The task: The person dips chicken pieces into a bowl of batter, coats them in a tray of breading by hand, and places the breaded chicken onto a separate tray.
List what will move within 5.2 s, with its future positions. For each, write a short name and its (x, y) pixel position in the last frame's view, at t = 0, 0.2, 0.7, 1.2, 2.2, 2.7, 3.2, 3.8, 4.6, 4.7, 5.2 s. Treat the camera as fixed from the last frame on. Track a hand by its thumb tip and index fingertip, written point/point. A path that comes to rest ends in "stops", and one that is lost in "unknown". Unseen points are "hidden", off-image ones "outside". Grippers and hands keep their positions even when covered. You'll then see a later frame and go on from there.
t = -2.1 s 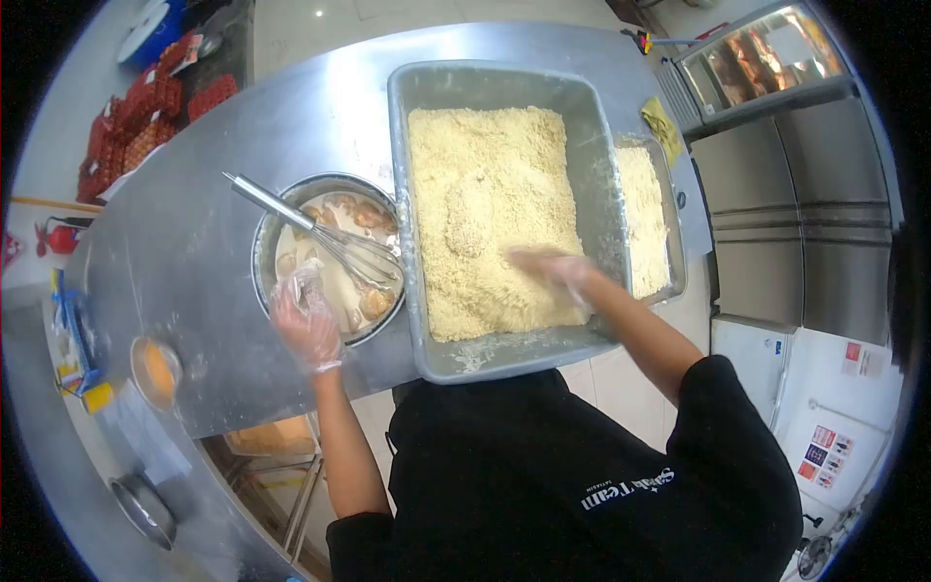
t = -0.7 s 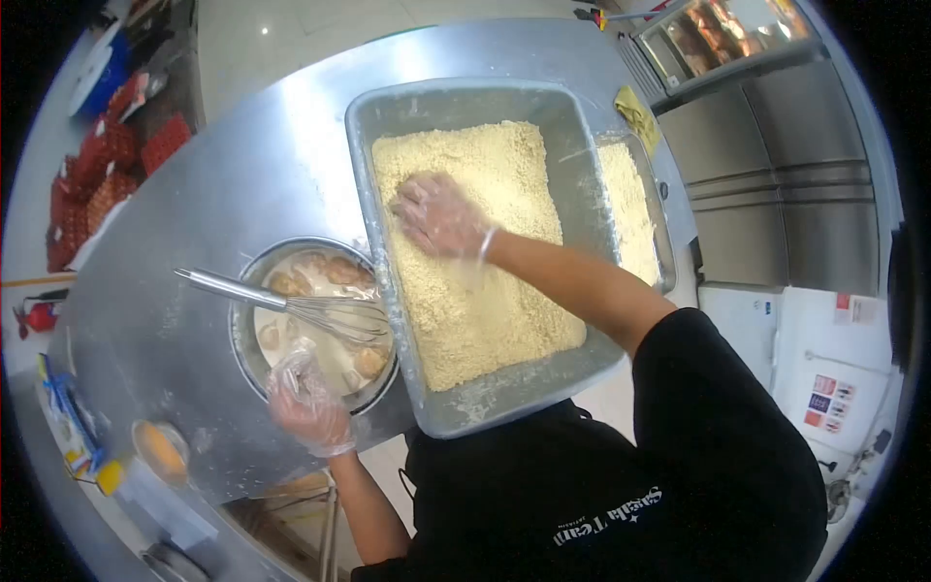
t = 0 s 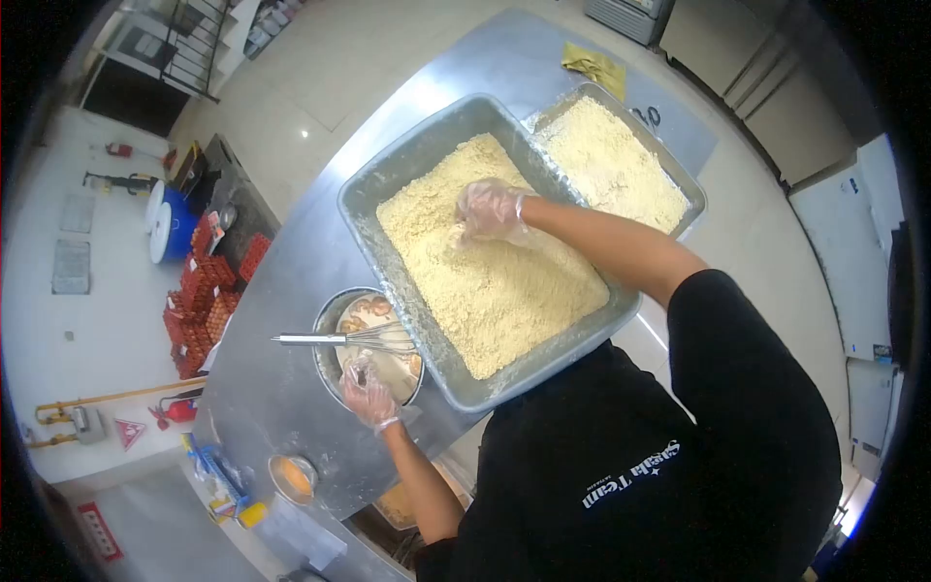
chicken piece: (471, 218) (472, 207) (606, 94) (571, 155) hidden hidden hidden hidden hidden hidden hidden
chicken piece: hidden hidden hidden hidden (356, 369) (347, 375) (503, 260) (507, 248) stops
left hand: (371, 367)/(362, 362) (372, 371)/(354, 359) (374, 371)/(360, 357) (383, 356)/(374, 352) (342, 364)/(348, 352) (331, 374)/(321, 361) (467, 256)/(456, 239) (475, 220)/(478, 212) (367, 375)/(357, 368) stops
right hand: (460, 244)/(467, 221) (470, 232)/(482, 212) (602, 87)/(597, 70) (594, 147)/(589, 144) (482, 253)/(474, 244) (487, 225)/(488, 216) (499, 192)/(507, 189) (532, 303)/(554, 287) (510, 282)/(497, 262) (486, 261)/(478, 241) (510, 257)/(514, 225)

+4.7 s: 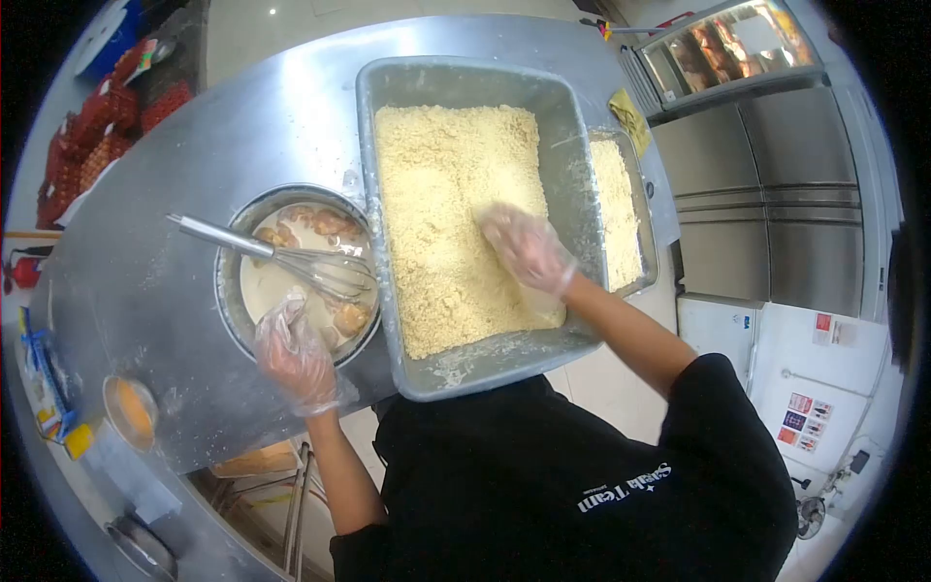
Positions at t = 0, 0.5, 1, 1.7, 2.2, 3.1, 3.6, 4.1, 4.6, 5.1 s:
chicken piece: (470, 224) (470, 224) (470, 224) (482, 208) hidden hidden (514, 205) hidden hidden hidden
left hand: (301, 316)/(291, 303) (301, 319)/(296, 307) (311, 314)/(302, 298) (305, 312)/(298, 302) (310, 316)/(307, 305) (315, 318)/(300, 298) (313, 316)/(297, 296) (311, 312)/(302, 296) (312, 318)/(298, 295) (315, 290)/(310, 287)
right hand: (489, 236)/(482, 209) (490, 239)/(497, 208) (511, 278)/(511, 255) (483, 212)/(471, 199) (414, 235)/(408, 189) (437, 200)/(448, 171) (523, 234)/(529, 209) (480, 271)/(473, 270) (480, 207)/(478, 197) (438, 217)/(433, 187)

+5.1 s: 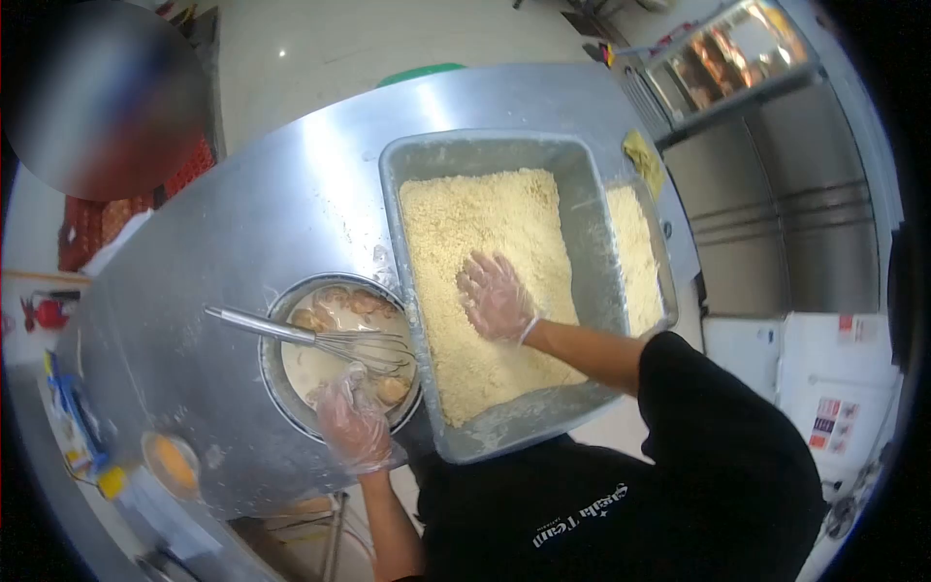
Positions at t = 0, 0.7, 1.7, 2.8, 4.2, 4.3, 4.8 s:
left hand: (359, 373)/(353, 370) (356, 392)/(346, 375) (360, 386)/(345, 367) (305, 371)/(293, 367) (345, 404)/(321, 364) (344, 398)/(325, 363) (345, 387)/(332, 385)
right hand: (467, 289)/(461, 259) (465, 302)/(461, 269) (688, 208)/(684, 196) (636, 203)/(635, 189) (544, 276)/(539, 261) (544, 277)/(540, 262) (548, 278)/(546, 266)

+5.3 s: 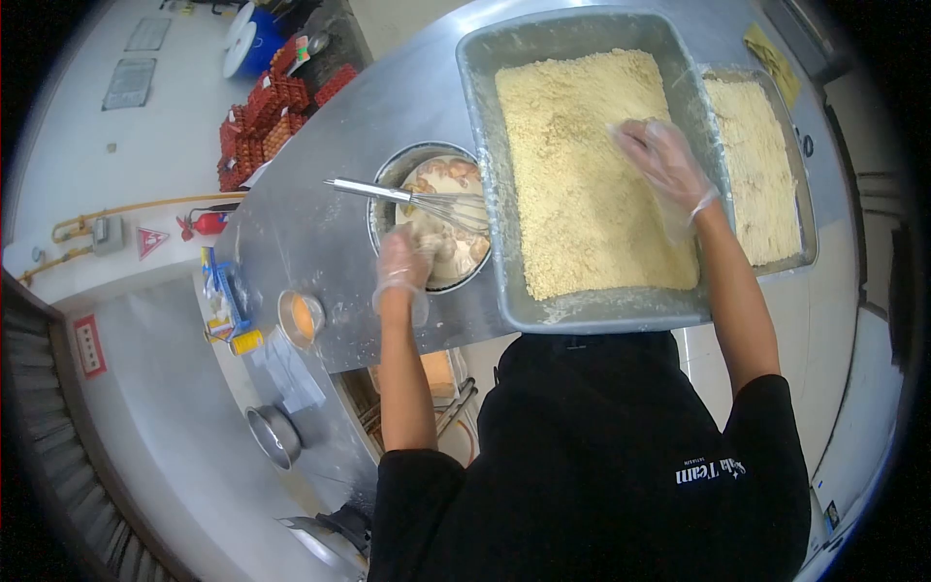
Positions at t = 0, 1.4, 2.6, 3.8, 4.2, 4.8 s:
chicken piece: (425, 244) (401, 235) (627, 201) hidden hidden hidden
left hand: (435, 245)/(426, 234) (391, 227)/(387, 227) (642, 189)/(640, 185) (430, 256)/(422, 242) stops
right hand: (622, 139)/(623, 133) (628, 140)/(625, 130) (653, 275)/(671, 271) (617, 127)/(627, 112) (621, 155)/(600, 132) (616, 182)/(638, 162)

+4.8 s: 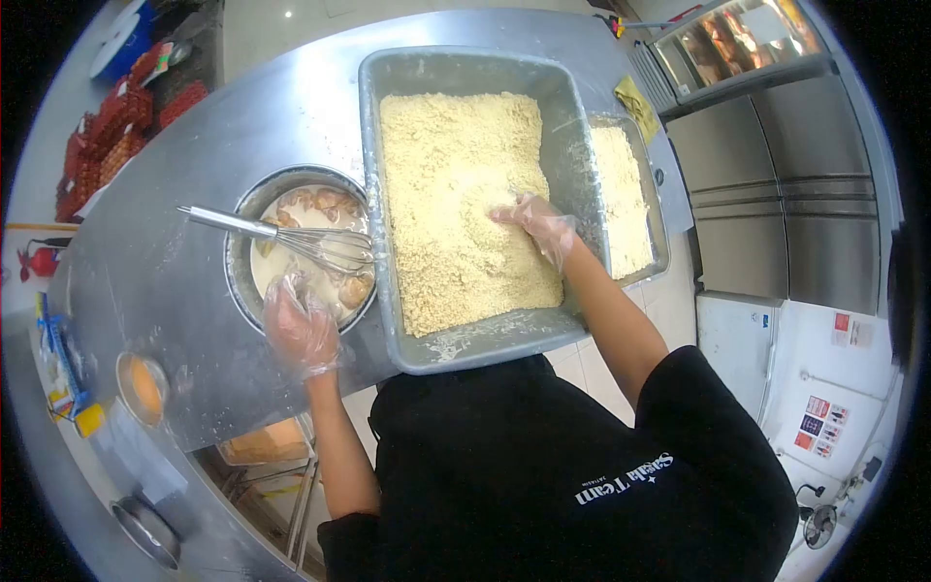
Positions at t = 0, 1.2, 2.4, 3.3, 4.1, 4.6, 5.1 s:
chicken piece: hidden (510, 179) (491, 154) (474, 198) (474, 198) (483, 193) (490, 188)
right hand: (495, 216)/(509, 198) (498, 191)/(499, 197) (469, 160)/(476, 135) (500, 214)/(511, 203) (479, 226)/(476, 213) (431, 193)/(430, 166) (435, 169)/(441, 154)

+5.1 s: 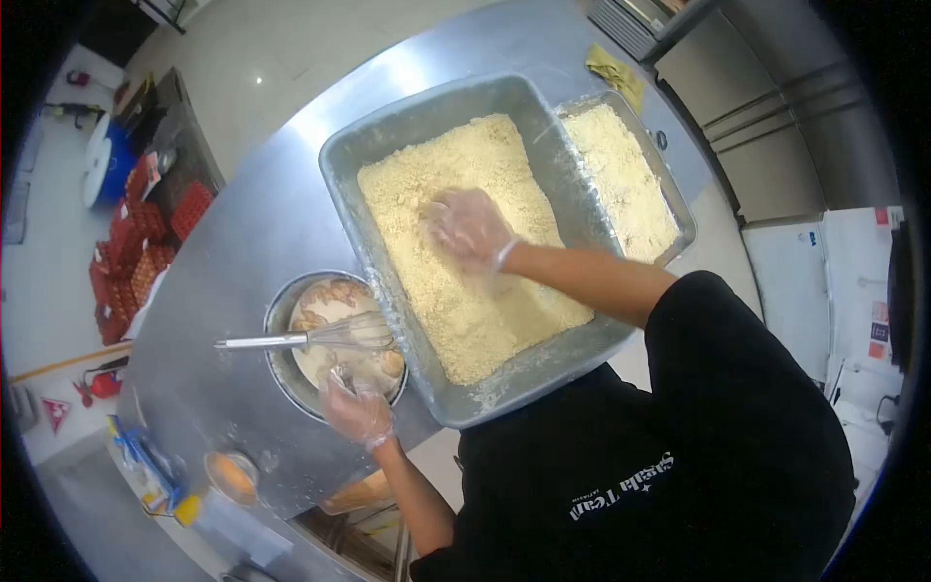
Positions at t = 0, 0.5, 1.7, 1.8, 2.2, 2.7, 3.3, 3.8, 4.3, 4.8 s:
chicken piece: (484, 236) (491, 226) (662, 235) (655, 234) (669, 231) (658, 233) hidden hidden hidden hidden
left hand: (356, 378)/(338, 367) (359, 381)/(341, 368) (371, 363)/(356, 356) (367, 364)/(353, 357) (362, 363)/(351, 356) (357, 368)/(337, 357) (332, 377)/(317, 355) (333, 359)/(314, 346) (333, 364)/(308, 358) (336, 364)/(320, 350)
right hand: (427, 231)/(430, 210) (484, 247)/(494, 219) (677, 215)/(675, 211) (673, 220)/(673, 218) (689, 222)/(690, 220) (682, 215)/(681, 213) (621, 227)/(610, 216) (535, 263)/(522, 252) stops

